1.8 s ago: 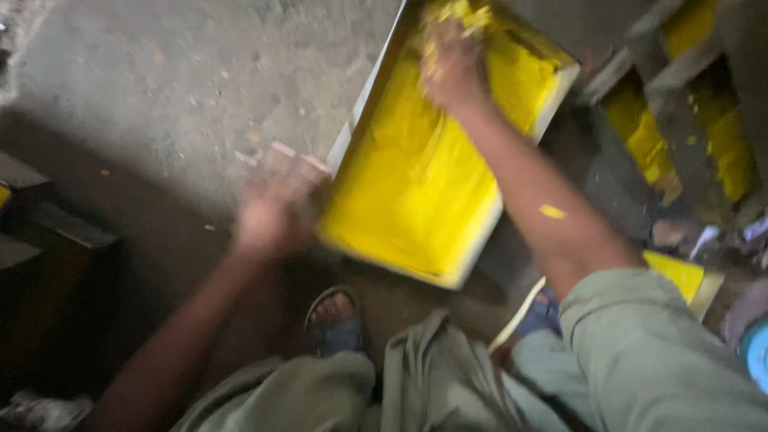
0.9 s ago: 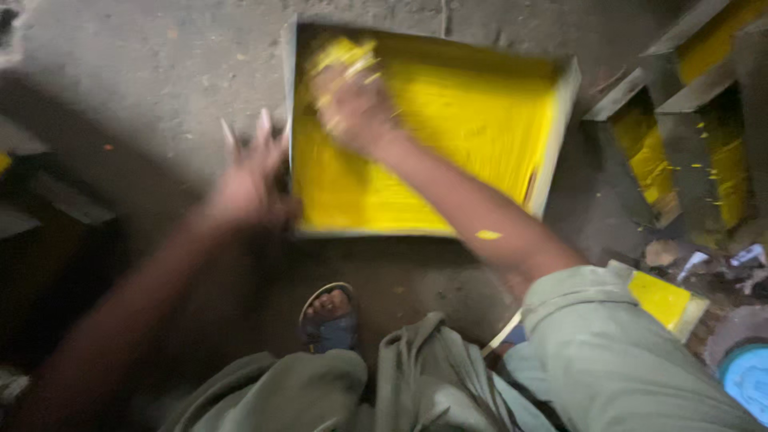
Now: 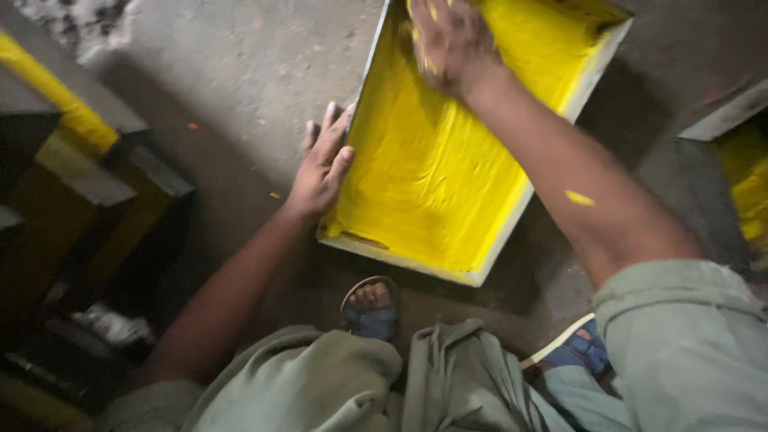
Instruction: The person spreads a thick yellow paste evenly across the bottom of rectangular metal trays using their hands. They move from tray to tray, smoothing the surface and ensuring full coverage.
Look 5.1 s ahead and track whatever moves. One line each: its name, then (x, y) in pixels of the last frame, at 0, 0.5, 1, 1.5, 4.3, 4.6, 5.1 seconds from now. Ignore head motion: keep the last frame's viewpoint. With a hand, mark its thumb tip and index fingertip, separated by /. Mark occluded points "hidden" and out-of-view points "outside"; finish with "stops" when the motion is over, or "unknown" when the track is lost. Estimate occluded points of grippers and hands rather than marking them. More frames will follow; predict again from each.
metal tray of yellow paste: (466, 126) (439, 134) (445, 137) (452, 122) hidden hidden hidden
metal tray of yellow paste: hidden hidden hidden outside outside outside (471, 137)
left hand: (350, 150)/(352, 111) (339, 139)/(340, 99) (347, 138)/(347, 102) (350, 154)/(346, 122) outside (652, 56)/(636, 43) (360, 86)/(346, 38)
right hand: (416, 40)/(411, 11) (404, 233)/(381, 219) (543, 255)/(536, 251) outside (736, 397)/(722, 386) outside (753, 345)/(731, 336)

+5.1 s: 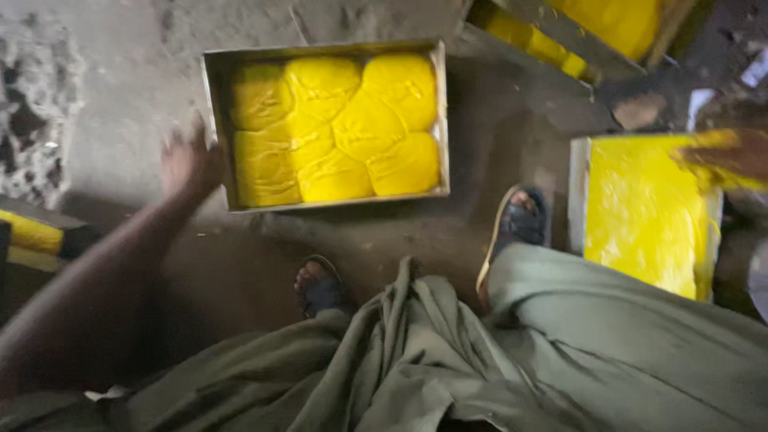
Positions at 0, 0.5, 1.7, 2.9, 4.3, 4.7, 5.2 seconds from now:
metal tray of glossy yellow paste: (648, 218) (668, 241) (683, 182) (78, 59) (125, 1) (119, 8) (126, 10)
left hand: (226, 135)/(203, 112) (576, 224)/(549, 230) (573, 202)/(556, 172) (180, 131)/(175, 142) (111, 111)/(84, 112) (112, 109)/(89, 109) (107, 101)/(73, 100)
right hand: (666, 150)/(658, 157) (755, 206)/outside (604, 12)/outside (348, 64)/(359, 72) (84, 45)/(58, 15) (170, 76)/(156, 69) outside/(82, 13)

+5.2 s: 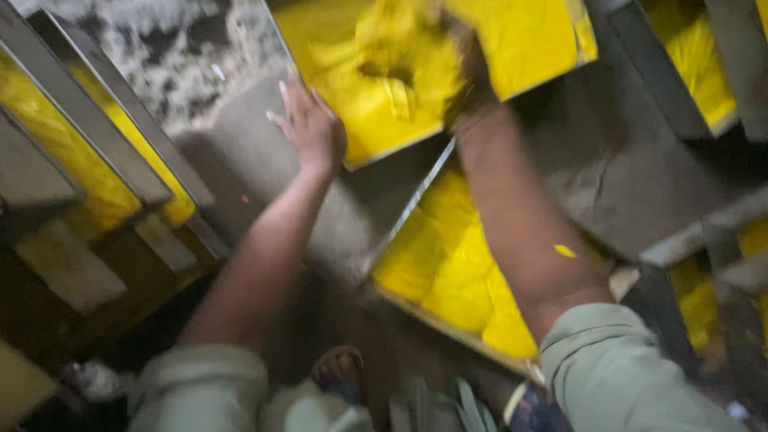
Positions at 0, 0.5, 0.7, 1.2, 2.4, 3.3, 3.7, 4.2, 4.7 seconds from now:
metal tray of yellow paste: (462, 258) (497, 267) (500, 272) (493, 282) (480, 282) (499, 289) (502, 229) (517, 229) (498, 213)
metal tray of glossy yellow paste: (432, 48) (406, 67) stops
left hand: (318, 81)/(287, 53) (390, 189)/(363, 153) (407, 251)/(402, 219) (410, 283)/(400, 239) (415, 104)/(448, 63) (387, 324)/(400, 265) (436, 231)/(423, 174) (451, 330)/(452, 262) (413, 256)/(392, 195)
right hand: (430, 26)/(405, 31) (544, 285)/(570, 289) (577, 282)/(602, 291) (611, 262)/(668, 254) (537, 298)/(577, 286) (440, 237)/(458, 217) (540, 171)/(580, 154) (482, 166)/(500, 140) (577, 168)/(618, 155)

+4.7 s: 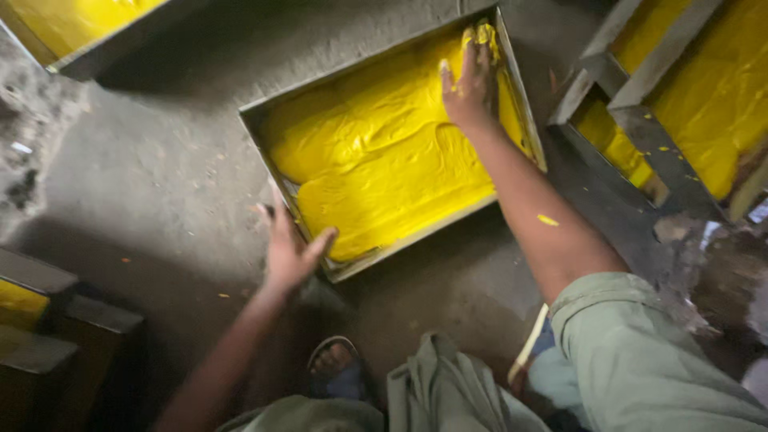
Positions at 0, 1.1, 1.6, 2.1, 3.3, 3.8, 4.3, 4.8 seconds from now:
metal tray of yellow paste: (394, 144) (395, 153) (378, 161) (397, 155) (393, 178) (391, 174) (365, 168) (373, 172)
left hand: (323, 226)/(268, 178) (260, 181)/(248, 129) (360, 268)/(320, 214) (311, 234)/(295, 175) (273, 165)/(218, 117) (366, 294)/(331, 233) (297, 279)/(240, 254) (302, 285)/(264, 240)
right hand: (443, 62)/(472, 28) (315, 129)/(321, 93) (378, 57)/(405, 21) (356, 63)/(353, 64) (347, 101)/(374, 66) (312, 131)/(306, 108) (357, 89)/(372, 50) (257, 237)/(242, 223)

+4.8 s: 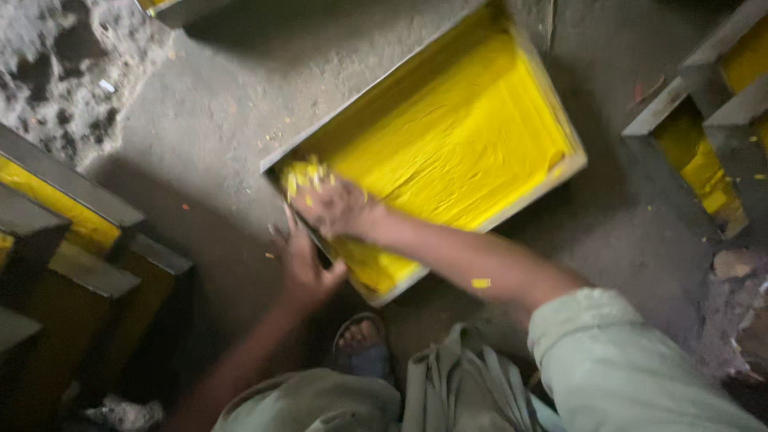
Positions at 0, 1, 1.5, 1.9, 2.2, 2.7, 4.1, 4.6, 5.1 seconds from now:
metal tray of yellow paste: (432, 156) (411, 154) (409, 162) (420, 168) (416, 169) (420, 170) (493, 152) (609, 39) outside
left hand: (344, 257)/(316, 208) (325, 192)/(315, 153) (331, 173)/(318, 133) (355, 179)/(333, 139) (355, 179)/(332, 138) (356, 182)/(332, 141) (405, 208)/(383, 98) unknown
right hand: (308, 203)/(297, 187) (344, 123)/(334, 101) (444, 274)/(421, 259) (587, 256)/(613, 258) (456, 250)/(493, 225) (402, 268)/(378, 258) (735, 371)/(729, 372) (722, 368)/(712, 364) (714, 393)/(713, 382)

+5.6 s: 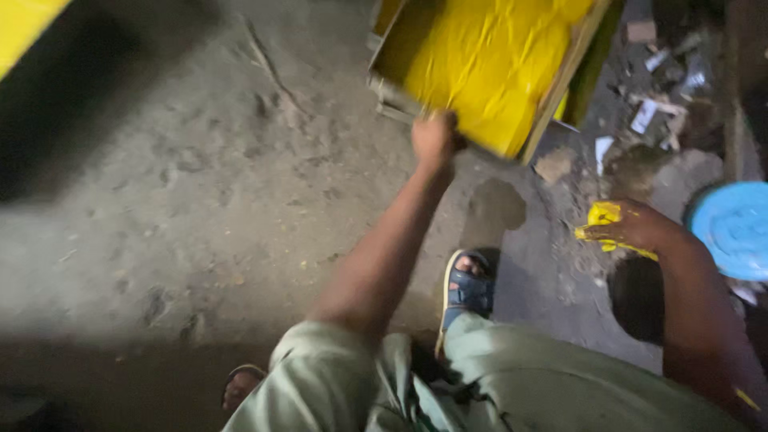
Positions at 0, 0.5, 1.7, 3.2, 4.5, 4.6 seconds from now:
metal tray of yellow paste: (492, 60) (310, 214) (304, 219) (288, 183) (261, 201) (263, 195)
left hand: (448, 114)/(451, 120) (220, 267)/(230, 272) (209, 277)/(190, 274) (152, 225)/(88, 248) (176, 249)/(165, 243) (181, 245)/(167, 241)
right hand: (586, 234)/(586, 221) (540, 195)/(548, 188) (308, 210)/(290, 195) (199, 139)/(190, 103) (201, 183)/(203, 170) (258, 226)/(264, 199)

